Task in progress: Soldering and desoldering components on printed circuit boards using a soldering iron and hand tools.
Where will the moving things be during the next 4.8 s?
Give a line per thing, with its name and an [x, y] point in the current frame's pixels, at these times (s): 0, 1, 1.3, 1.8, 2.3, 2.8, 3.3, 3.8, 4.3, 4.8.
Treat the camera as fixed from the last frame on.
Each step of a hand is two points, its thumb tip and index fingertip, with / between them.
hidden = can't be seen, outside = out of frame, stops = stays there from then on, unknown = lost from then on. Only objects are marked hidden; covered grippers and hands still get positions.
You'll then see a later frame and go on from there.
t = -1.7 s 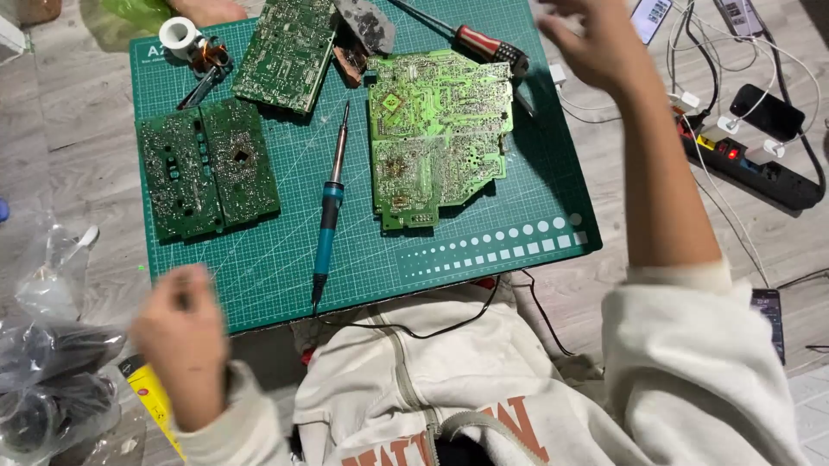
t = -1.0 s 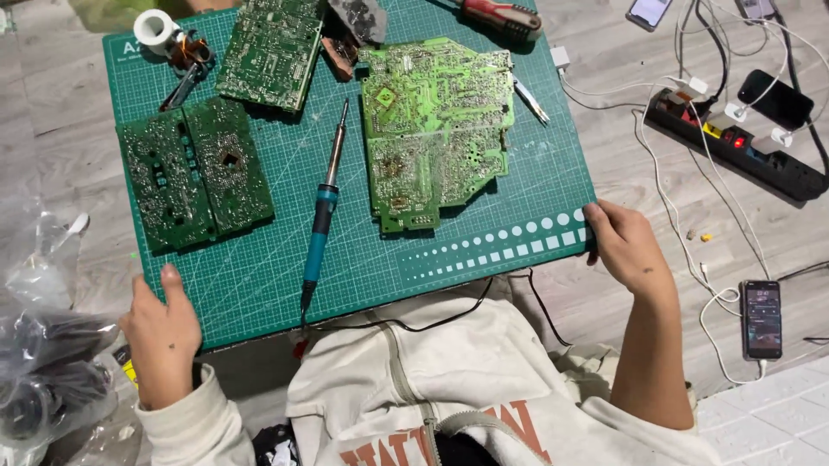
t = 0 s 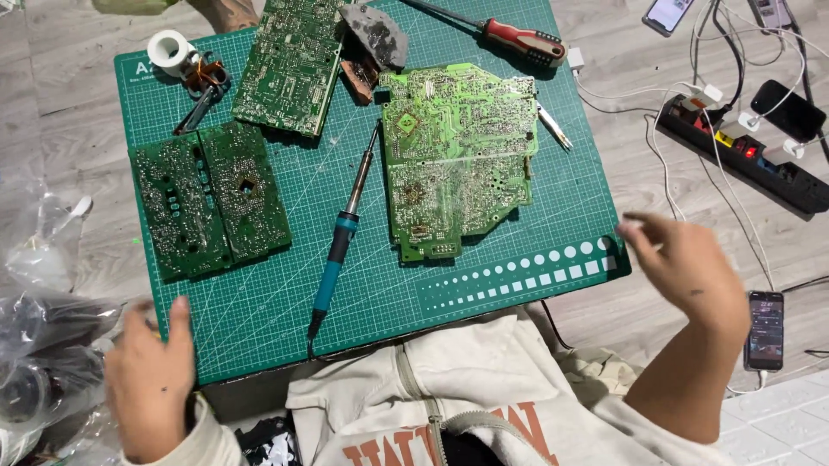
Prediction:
teal-handled soldering iron: [346, 225] [349, 224] [363, 236] [383, 243] [386, 235] [380, 232] [370, 239] [363, 234] stops
metal tweezers: [553, 126] [568, 85] [552, 115] [503, 206] [492, 202] [492, 198] [503, 184] [497, 193] [504, 192] [538, 165]
left hand: [180, 302]/[147, 312] [366, 170]/[363, 143] [392, 187]/[397, 154] [417, 217]/[415, 189] [415, 214]/[414, 187] [416, 210]/[415, 187] [395, 198]/[413, 179] [386, 186]/[408, 177] [392, 190]/[411, 182] [381, 181]/[403, 191]
right hand: [622, 233]/[629, 216] [603, 114]/[587, 88] [609, 93]/[604, 71] [436, 218]/[444, 201] [437, 199]/[442, 191] [437, 180]/[441, 177] [435, 166]/[442, 165] [445, 183]/[423, 182] [456, 185]/[432, 184] [474, 147]/[461, 147]

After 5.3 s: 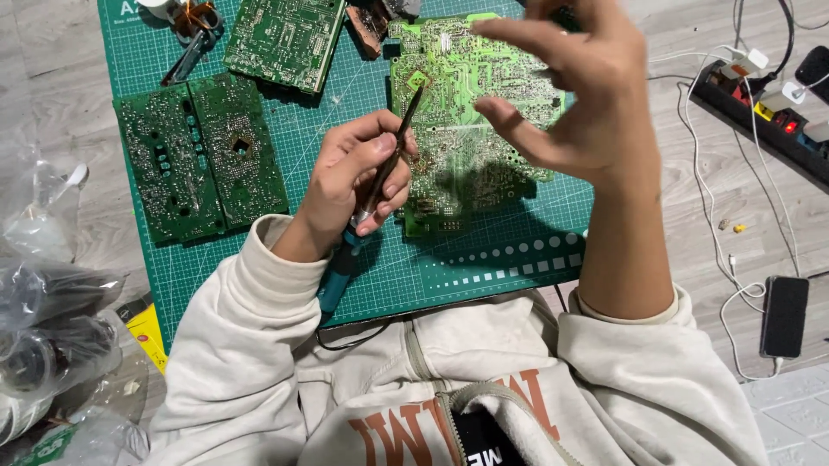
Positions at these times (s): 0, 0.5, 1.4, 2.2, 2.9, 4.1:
teal-handled soldering iron: [367, 207] [368, 206] [386, 220] [361, 210] [366, 220] [373, 221]
metal tweezers: hidden hidden [522, 94] [509, 100] [556, 150] [517, 171]
left hand: [390, 139]/[409, 150] [388, 138]/[412, 139] [414, 171]/[430, 113] [375, 144]/[414, 109] [381, 159]/[425, 123] [394, 160]/[432, 122]
right hand: [470, 98]/[478, 29] [517, 184]/[508, 152] [479, 77]/[482, 69] [480, 103]/[484, 94] [505, 173]/[505, 169] [478, 164]/[460, 175]

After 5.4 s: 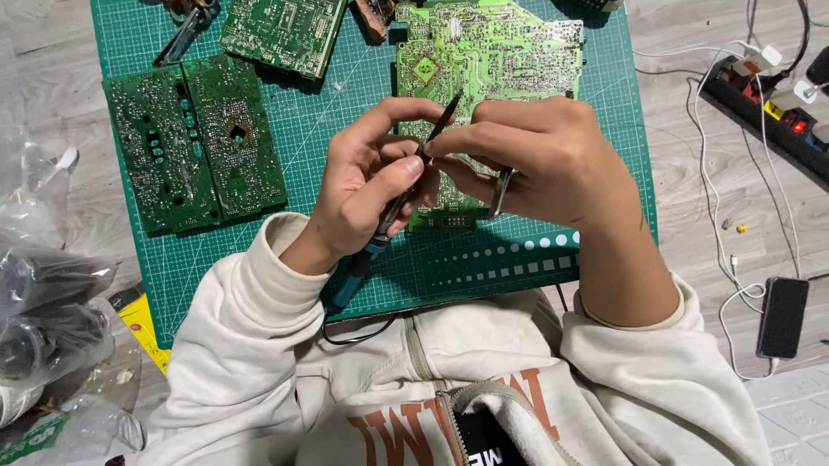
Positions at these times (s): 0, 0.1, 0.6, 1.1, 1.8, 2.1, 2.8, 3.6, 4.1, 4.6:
teal-handled soldering iron: [391, 215] [390, 215] [394, 215] [394, 214] [388, 205] [390, 203] [417, 222] [415, 220] stops
metal tweezers: [503, 181] [499, 181] [480, 176] [475, 192] [459, 174] [521, 163] [561, 232] [540, 224] [540, 219] hidden
left hand: [414, 168]/[440, 111] [416, 166]/[442, 110] [423, 168]/[446, 112] [423, 167]/[446, 109] [432, 158]/[447, 104] [435, 159]/[447, 102] [459, 196]/[478, 149] [455, 190]/[474, 147] [454, 183]/[471, 140] [446, 180]/[471, 134]
right hand: [451, 163]/[439, 152] [453, 164]/[441, 152] [455, 171]/[451, 147] [458, 157]/[455, 145] [461, 135]/[453, 121] [490, 157]/[492, 136] [527, 225]/[515, 212] [504, 212]/[501, 205] [501, 203]/[500, 206] [501, 201]/[482, 216]

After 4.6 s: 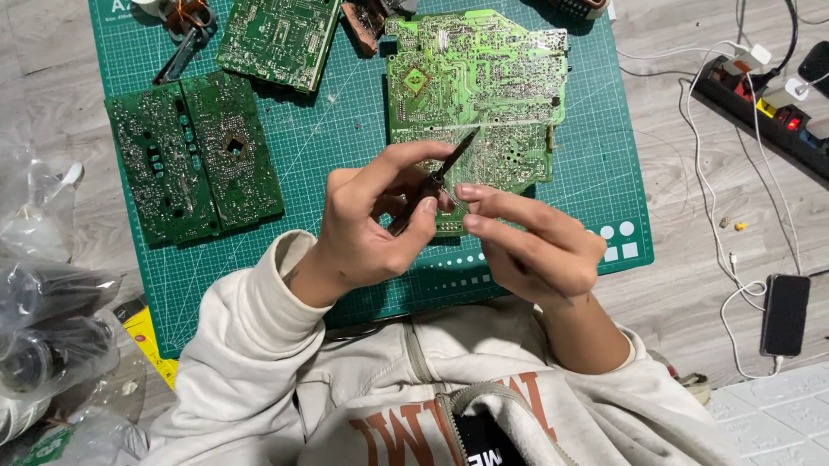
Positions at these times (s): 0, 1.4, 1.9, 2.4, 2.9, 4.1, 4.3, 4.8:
teal-handled soldering iron: [399, 224] [399, 219] [399, 218] [410, 225] [413, 235] stops
metal tweezers: hidden [531, 220] [528, 220] [490, 230] [492, 221] stops
left hand: [430, 189]/[452, 145] [429, 183]/[447, 132] [433, 185]/[440, 122] [424, 168]/[414, 102] [433, 181]/[417, 106] [437, 180]/[423, 106] stops
right hand: [485, 208]/[466, 223] [493, 208]/[495, 200] [495, 210]/[499, 193] [443, 199]/[457, 194] [449, 189]/[463, 185] [453, 184]/[459, 183] [456, 190]/[455, 186] [451, 186]/[464, 186]

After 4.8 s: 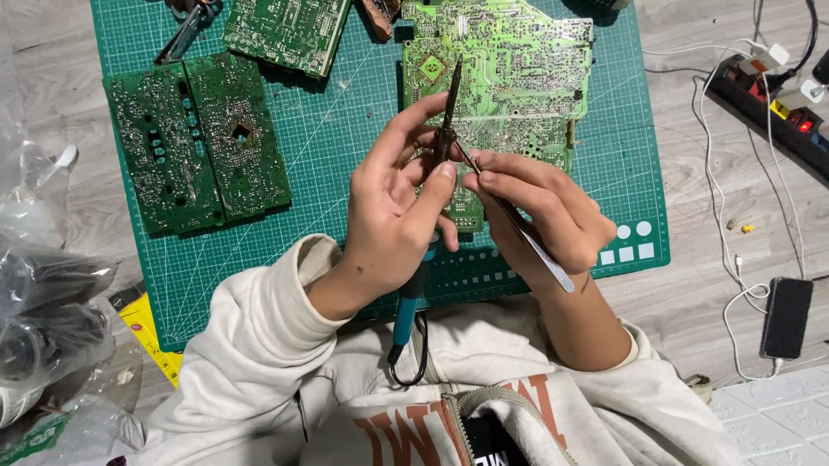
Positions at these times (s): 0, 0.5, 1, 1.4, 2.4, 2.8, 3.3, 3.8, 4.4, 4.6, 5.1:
teal-handled soldering iron: [427, 225] [428, 223] [426, 221] [427, 219] [428, 227] [423, 227] [408, 226] [406, 228] [405, 223] [404, 222] [395, 217]
metal tweezers: [516, 216] [514, 214] [511, 216] [508, 220] [521, 223] [589, 228] [597, 152] [604, 84] [633, 125] [619, 136] [610, 133]
left hand: [452, 173]/[445, 95] [453, 171]/[442, 93] [453, 171]/[442, 92] [452, 172]/[445, 96] [450, 175]/[451, 97] [449, 178]/[464, 106] [438, 191]/[472, 121] [460, 197]/[493, 175] [448, 178]/[478, 180] [447, 172]/[471, 184] [434, 148]/[458, 173]
right hand: [469, 179]/[485, 180] [471, 178]/[483, 178] [469, 177]/[477, 176] [471, 180]/[475, 177] [473, 182]/[488, 188] [527, 184]/[548, 155] [505, 153]/[485, 139] [516, 107]/[518, 95] [547, 131]/[551, 123] [542, 121]/[541, 127] [541, 128]/[538, 130]

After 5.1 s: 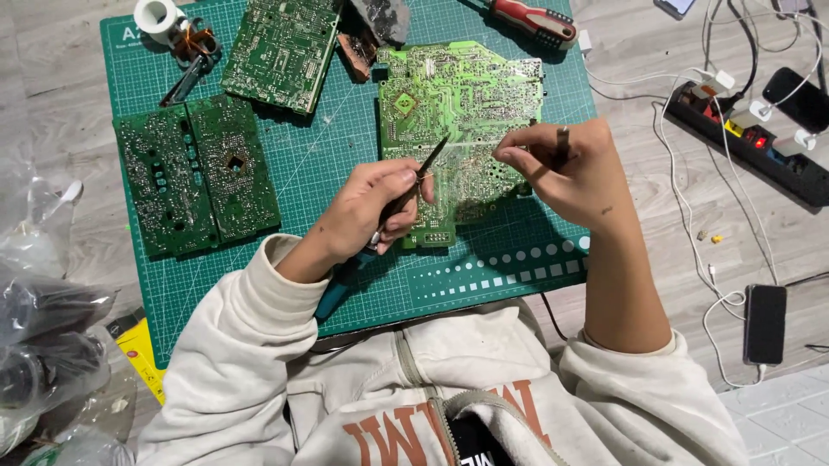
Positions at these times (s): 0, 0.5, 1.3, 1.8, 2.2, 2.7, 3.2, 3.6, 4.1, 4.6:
metal tweezers: [561, 150] [527, 197] [485, 254] stops
red-handled screwdriver: [499, 6] [499, 6] outside [611, 55] [559, 250] [562, 250] [555, 252] [544, 253] stops
left hand: [408, 170]/[432, 191] [413, 173]/[423, 195] [403, 162]/[413, 184] [410, 166]/[417, 188] [427, 180]/[428, 197] [430, 181]/[436, 195] [427, 178]/[434, 192] [419, 174]/[429, 192] [416, 185]/[437, 189] [420, 180]/[436, 186]
right hand: [501, 149]/[499, 151] [571, 217]/[549, 181] [514, 10]/outside [629, 80]/[624, 36] [585, 276]/[577, 243] [581, 276]/[580, 243] [581, 286]/[584, 252] [571, 304]/[582, 273] [589, 302]/[590, 266] [572, 299]/[596, 281]

